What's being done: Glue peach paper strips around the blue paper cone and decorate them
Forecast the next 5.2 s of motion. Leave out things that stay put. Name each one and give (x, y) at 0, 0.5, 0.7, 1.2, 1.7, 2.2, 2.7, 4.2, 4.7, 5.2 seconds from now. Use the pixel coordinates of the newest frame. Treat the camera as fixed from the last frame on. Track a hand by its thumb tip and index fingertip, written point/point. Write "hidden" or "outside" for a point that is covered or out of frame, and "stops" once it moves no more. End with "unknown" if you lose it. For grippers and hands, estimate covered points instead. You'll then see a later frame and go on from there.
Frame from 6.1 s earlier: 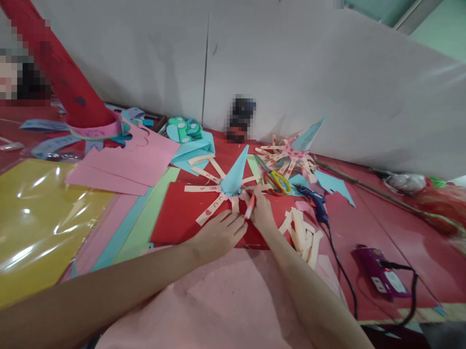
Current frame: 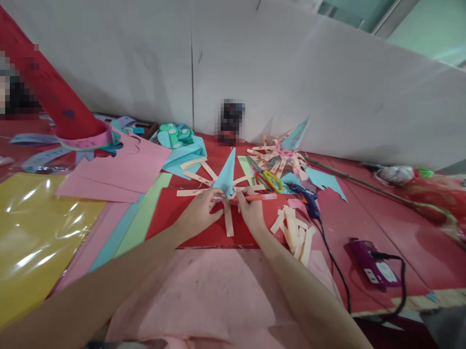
pink marker pen: (256, 198) (256, 198) (261, 201) (252, 209) (255, 200) stops
left hand: (221, 207)/(222, 197) (213, 205)/(219, 197) (213, 205)/(220, 198) (212, 205)/(220, 198) (210, 207)/(221, 199) stops
right hand: (237, 189)/(240, 200) (237, 189)/(242, 201) (242, 187)/(245, 199) (241, 188)/(238, 194) (251, 186)/(251, 191) (239, 187)/(240, 198) (236, 191)/(243, 200) (235, 193)/(242, 203) stops

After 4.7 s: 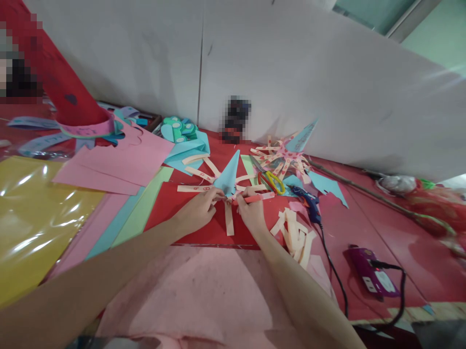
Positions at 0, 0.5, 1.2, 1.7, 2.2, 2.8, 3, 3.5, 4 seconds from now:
left hand: (210, 207)/(224, 197) (209, 206)/(223, 197) (226, 216)/(229, 206) (238, 242)/(238, 225) (237, 246)/(233, 227) (236, 244)/(231, 225) (236, 243)/(230, 226) (233, 241)/(230, 225) (235, 242)/(230, 229)
right hand: (238, 195)/(245, 202) (236, 195)/(244, 203) (245, 186)/(252, 200) (251, 183)/(252, 196) (245, 185)/(246, 199) (243, 187)/(245, 201) (238, 189)/(241, 204) (236, 190)/(245, 205) (235, 196)/(244, 207)

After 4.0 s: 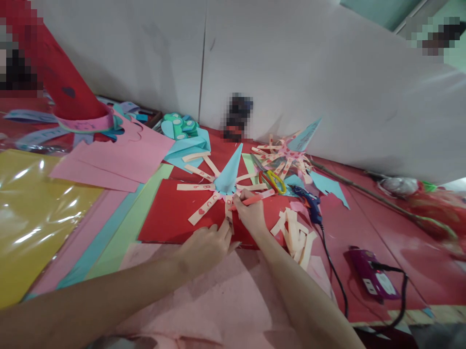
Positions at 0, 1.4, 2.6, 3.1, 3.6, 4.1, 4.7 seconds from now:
left hand: (235, 242)/(229, 228) (234, 241)/(230, 228) (231, 235)/(234, 233) (231, 228)/(231, 203) (227, 222)/(227, 197) (227, 223)/(226, 201) (229, 222)/(228, 201)
right hand: (235, 195)/(245, 206) (236, 196)/(245, 206) (242, 196)/(251, 203) (247, 195)/(257, 203) (244, 192)/(243, 206) (239, 193)/(239, 207) (237, 196)/(245, 207)

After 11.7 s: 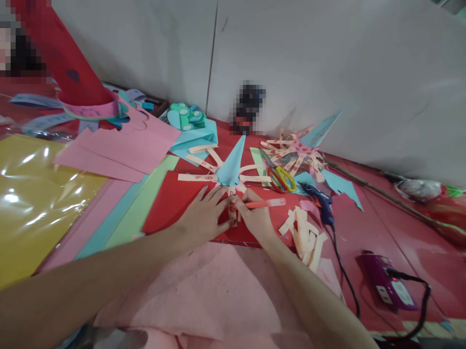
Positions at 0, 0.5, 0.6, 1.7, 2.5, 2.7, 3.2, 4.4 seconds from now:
right hand: (235, 196)/(244, 208) (237, 198)/(248, 208) (238, 199)/(248, 208) (242, 195)/(250, 205) (240, 198)/(249, 207) (240, 197)/(250, 207) (246, 193)/(254, 203) (255, 191)/(250, 189)

